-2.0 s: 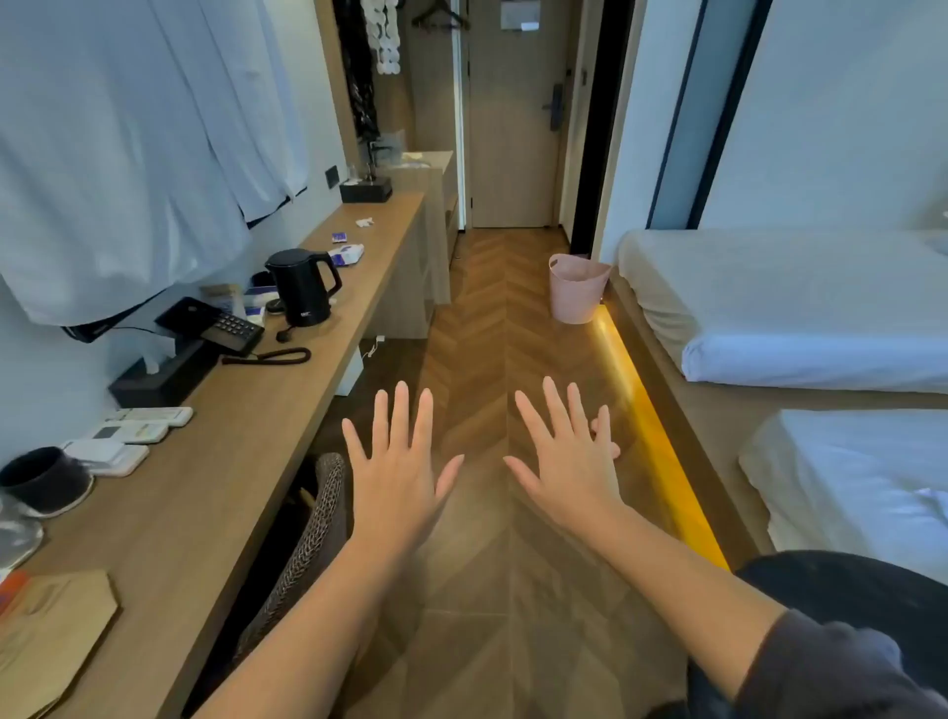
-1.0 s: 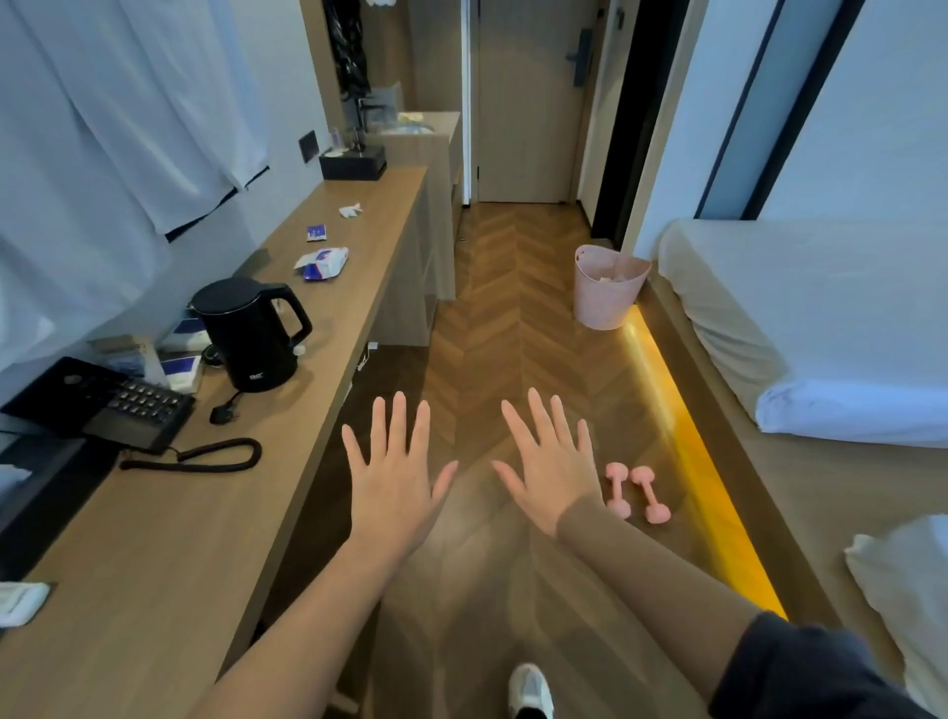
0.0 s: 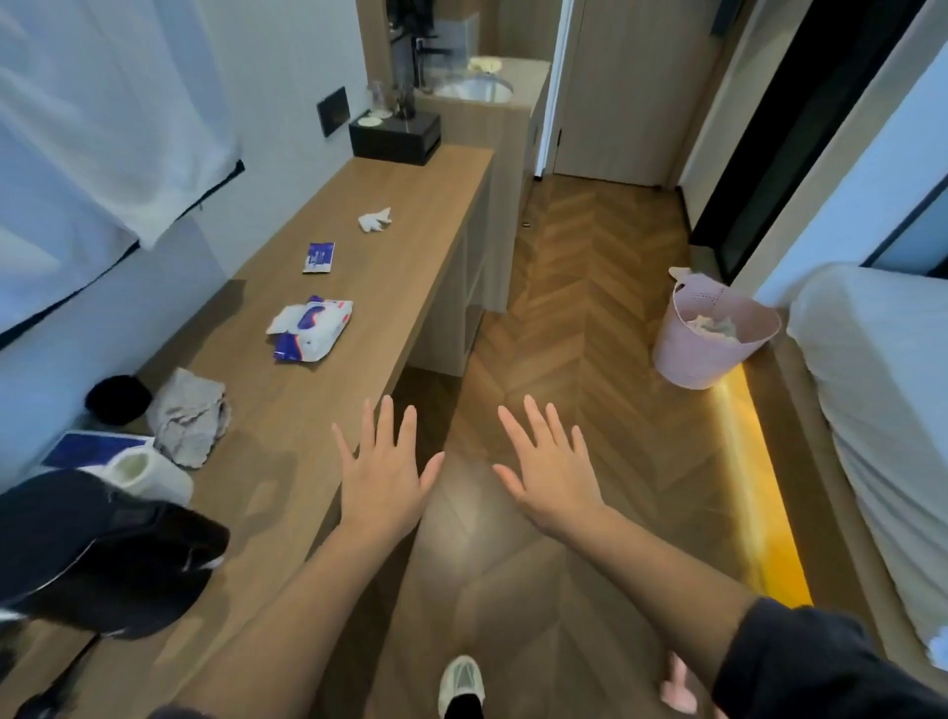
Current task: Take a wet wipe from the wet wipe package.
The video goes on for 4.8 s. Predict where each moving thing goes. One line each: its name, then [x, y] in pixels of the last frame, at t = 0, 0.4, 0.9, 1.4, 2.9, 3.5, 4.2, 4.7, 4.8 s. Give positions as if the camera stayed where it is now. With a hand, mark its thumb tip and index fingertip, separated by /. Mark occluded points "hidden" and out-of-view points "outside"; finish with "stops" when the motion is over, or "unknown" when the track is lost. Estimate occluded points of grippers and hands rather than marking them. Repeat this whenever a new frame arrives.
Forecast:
left hand: [443, 447]/[409, 406] [426, 365]/[395, 341] [378, 317]/[344, 317] [326, 308]/[307, 320] [320, 324]/[316, 325] [306, 331]/[309, 324] [294, 349]/[289, 337] [293, 348]/[295, 342] [292, 348]/[295, 343]
right hand: [495, 456]/[505, 400] [473, 367]/[475, 328] [404, 298]/[390, 275] [349, 307]/[326, 290] [348, 317]/[313, 303] [333, 319]/[303, 313] [329, 328]/[302, 323] [311, 329]/[308, 328] [307, 325]/[310, 329]

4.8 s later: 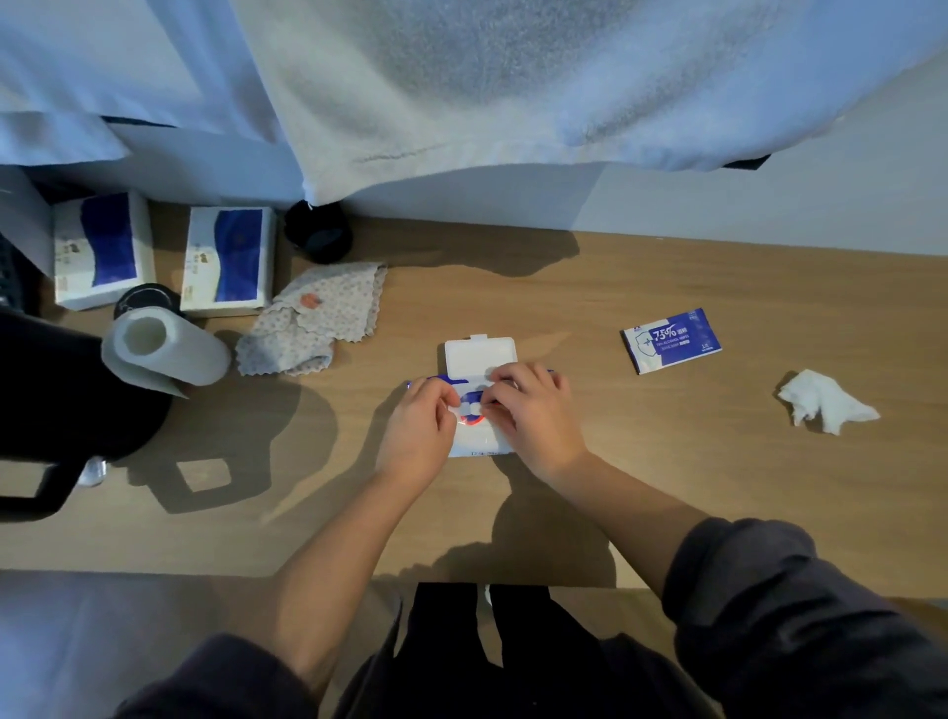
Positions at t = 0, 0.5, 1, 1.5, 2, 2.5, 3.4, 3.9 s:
blue and white wet wipe package: [471, 417] [471, 417] [469, 417] [473, 425] [469, 427] [477, 428] [485, 443] [516, 441]
white wet wipe: hidden hidden hidden hidden hidden hidden [523, 382] [567, 394]
left hand: [436, 403]/[449, 400] [435, 406]/[447, 402] [434, 403]/[447, 399] [435, 409]/[448, 402] [437, 411]/[451, 402] [490, 425]/[459, 407] [454, 418]/[457, 415] [497, 419]/[503, 410]
right hand: [491, 403]/[491, 405] [485, 398]/[493, 412] [491, 404]/[497, 406] [491, 414]/[494, 413] [486, 408]/[502, 417] [493, 403]/[496, 405] [548, 368]/[549, 376] [588, 381]/[585, 386]

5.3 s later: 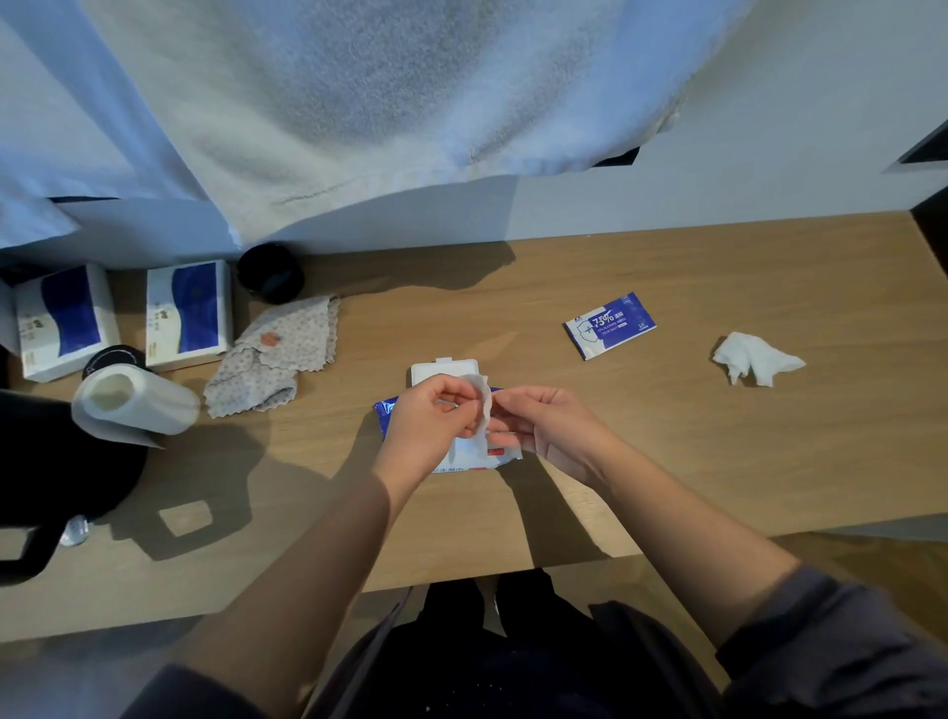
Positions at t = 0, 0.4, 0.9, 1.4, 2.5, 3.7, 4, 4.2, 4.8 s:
white wet wipe: [480, 412] [496, 403] [490, 405] [489, 414] [542, 407] [518, 404] [490, 415] [460, 418] [488, 419]
white wet wipe: hidden hidden hidden hidden [416, 415] [422, 408] [319, 467] [301, 475] [424, 419]
left hand: [472, 406]/[475, 400] [496, 406]/[477, 388] [492, 400]/[479, 390] [479, 403]/[475, 406] [378, 410]/[385, 414] [389, 396]/[393, 399] [292, 444]/[304, 451] [262, 465]/[280, 466] [390, 408]/[401, 416]
right hand: [496, 398]/[481, 408] [505, 390]/[486, 401] [497, 396]/[490, 401] [494, 401]/[488, 409] [555, 391]/[559, 392] [531, 376]/[522, 379] [502, 383]/[487, 391] [470, 381]/[456, 390] [504, 387]/[487, 396]

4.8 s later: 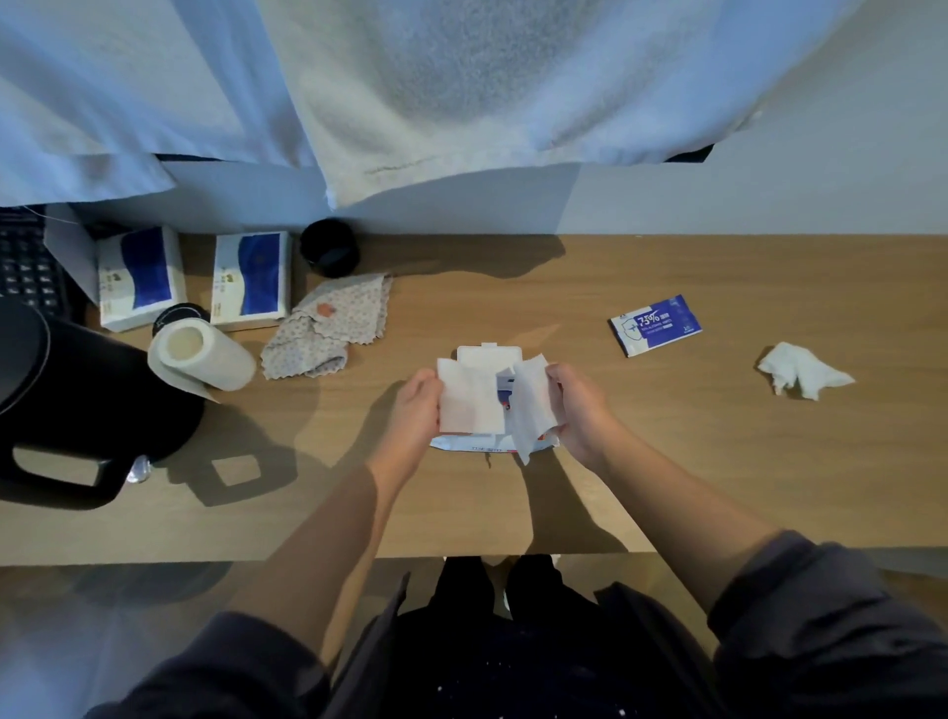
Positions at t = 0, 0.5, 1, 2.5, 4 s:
white wet wipe: [532, 403] [526, 394] [503, 385] [555, 387] [597, 395]
left hand: [439, 383]/[448, 392] [487, 378]/[504, 391] [490, 365]/[483, 374] [452, 395]/[461, 393] [457, 391]/[439, 371]
right hand: [549, 374]/[533, 380] [543, 359]/[542, 365] [558, 371]/[556, 372] [614, 369]/[596, 367] [621, 357]/[614, 360]

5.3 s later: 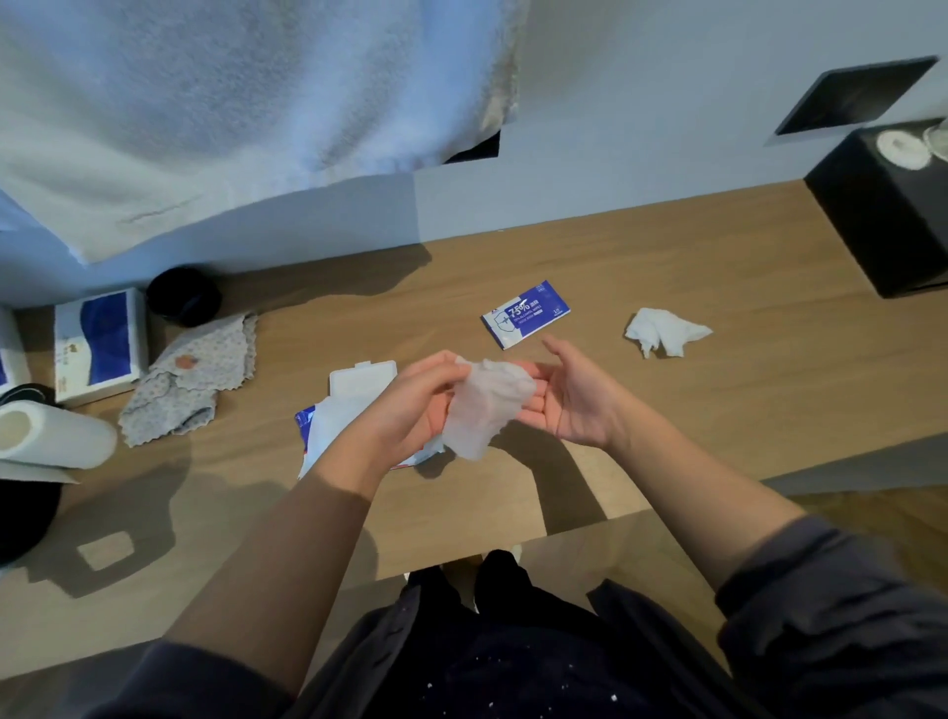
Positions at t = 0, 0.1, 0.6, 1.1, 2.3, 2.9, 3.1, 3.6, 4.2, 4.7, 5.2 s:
white wet wipe: [486, 403] [487, 399] [486, 456] [512, 640] outside outside outside hidden outside outside outside
left hand: [468, 370]/[467, 378] [470, 371]/[468, 379] [494, 427]/[484, 434] [547, 610]/[526, 617] outside outside outside outside outside outside outside
right hand: [531, 338]/[504, 372] [534, 351]/[495, 398] [534, 453]/[516, 463] [560, 667]/[522, 653] outside outside outside unknown

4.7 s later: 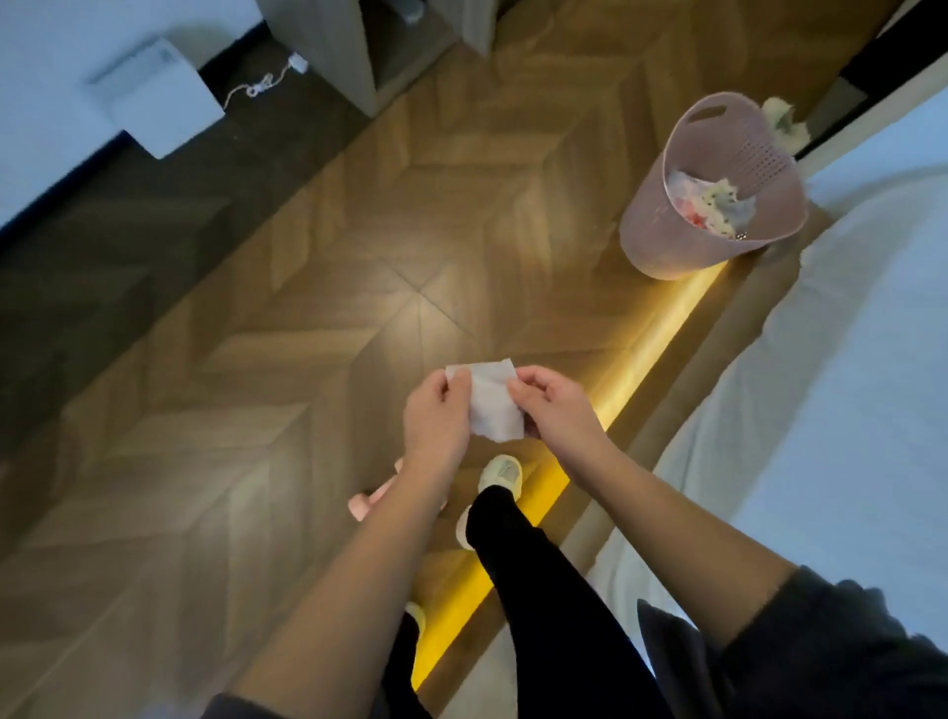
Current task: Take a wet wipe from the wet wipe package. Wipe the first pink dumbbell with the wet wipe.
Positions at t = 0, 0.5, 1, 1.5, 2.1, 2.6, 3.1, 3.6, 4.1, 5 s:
white wet wipe: [487, 399] [373, 461] [364, 485] [389, 536] [415, 452] [410, 444] [322, 537] [316, 556] [333, 551] [317, 540]
pink dumbbell: [379, 494] [379, 494] [379, 494] [379, 494] [387, 487] [378, 488] [296, 573] [316, 608] [318, 609] [327, 606]
left hand: [458, 371]/[469, 398] [345, 450]/[359, 469] [332, 487]/[348, 509] [353, 535]/[363, 558] [383, 469]/[376, 474] [399, 472]/[394, 478] [300, 538]/[307, 553] [299, 595]/[322, 589] [303, 590]/[323, 595] [312, 584]/[344, 594]
right hand: [510, 384]/[498, 385] [381, 432]/[384, 451] [370, 455]/[366, 468] [387, 530]/[376, 529] [414, 448]/[413, 448] [408, 441]/[408, 438] [324, 533]/[305, 544] [327, 560]/[317, 566] [343, 559]/[353, 561] [332, 541]/[314, 541]

